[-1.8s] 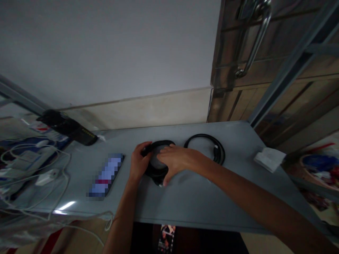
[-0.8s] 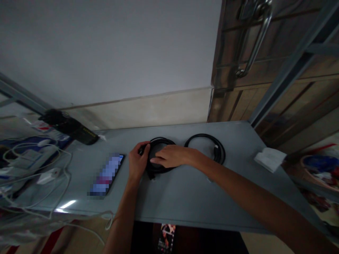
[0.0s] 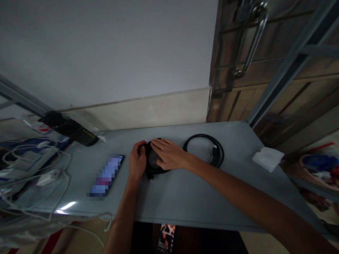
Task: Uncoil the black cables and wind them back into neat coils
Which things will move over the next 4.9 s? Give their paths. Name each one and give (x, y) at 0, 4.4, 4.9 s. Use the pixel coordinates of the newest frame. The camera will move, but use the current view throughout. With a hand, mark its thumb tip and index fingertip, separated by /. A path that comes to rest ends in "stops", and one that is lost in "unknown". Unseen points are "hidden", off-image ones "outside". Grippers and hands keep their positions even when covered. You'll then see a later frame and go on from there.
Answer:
right hand: (156, 160)/(151, 144) (202, 175)/(207, 171) (198, 169)/(199, 167)

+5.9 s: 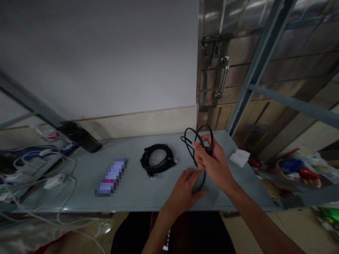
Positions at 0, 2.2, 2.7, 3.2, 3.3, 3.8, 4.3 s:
thin black cable: (198, 147) (171, 119) (173, 120) (155, 129) (142, 139) (150, 141) (151, 140)
left hand: (204, 192)/(204, 174) (121, 141)/(128, 136) (119, 144)/(126, 138) (128, 135)/(135, 133) (130, 136)/(137, 131) (130, 137)/(137, 132) (129, 139)/(134, 132)

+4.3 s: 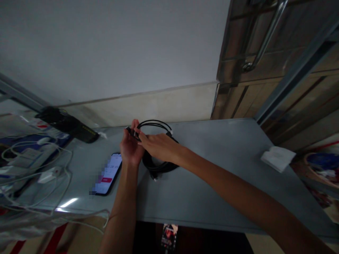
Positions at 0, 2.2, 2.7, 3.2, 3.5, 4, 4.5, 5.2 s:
thick black cable coil: (160, 162) (160, 162) (160, 159) (162, 158) (166, 157) (169, 156) stops
thin black cable: (153, 131) (162, 144) (164, 144) (163, 143) (165, 148) (167, 148) (170, 150) (170, 151)
left hand: (124, 130)/(131, 121) (155, 141)/(152, 132) (163, 144)/(159, 136) (158, 141)/(156, 136) (158, 142)/(157, 136) (158, 143)/(160, 134) (162, 143)/(166, 135) (164, 138)/(165, 136)
right hand: (140, 145)/(138, 136) (159, 179)/(160, 158) unknown

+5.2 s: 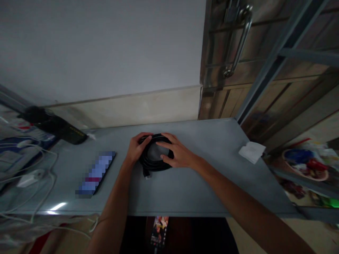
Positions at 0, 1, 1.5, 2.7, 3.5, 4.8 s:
thick black cable coil: (157, 154) (158, 152) (158, 152) (157, 151) (186, 140) (183, 136)
thin black cable: (157, 149) (158, 147) (158, 147) (159, 147) (191, 136) (203, 123)
left hand: (152, 137)/(154, 135) (137, 132)/(145, 134) (114, 133)/(125, 131) (117, 132)/(127, 131) stops
right hand: (160, 157)/(156, 144) (170, 134)/(170, 131) (184, 125)/(181, 128) (148, 186)/(153, 165) (177, 155)/(184, 148) (191, 122)/(195, 129)

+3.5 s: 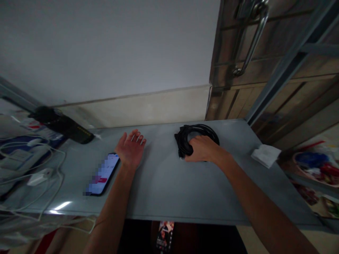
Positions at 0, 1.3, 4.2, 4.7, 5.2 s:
thin black cable: (199, 137) (213, 123) hidden hidden hidden
left hand: (126, 133)/(134, 131) (126, 133)/(133, 131) (142, 134)/(146, 132) stops
right hand: (185, 157)/(192, 149) (201, 123)/(204, 129) unknown

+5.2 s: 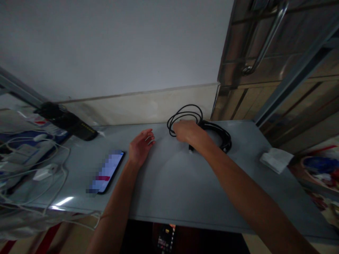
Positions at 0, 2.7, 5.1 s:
thin black cable: hidden (165, 136) (179, 118)
left hand: (146, 133)/(151, 131) (148, 133)/(149, 130) (135, 134)/(135, 127)

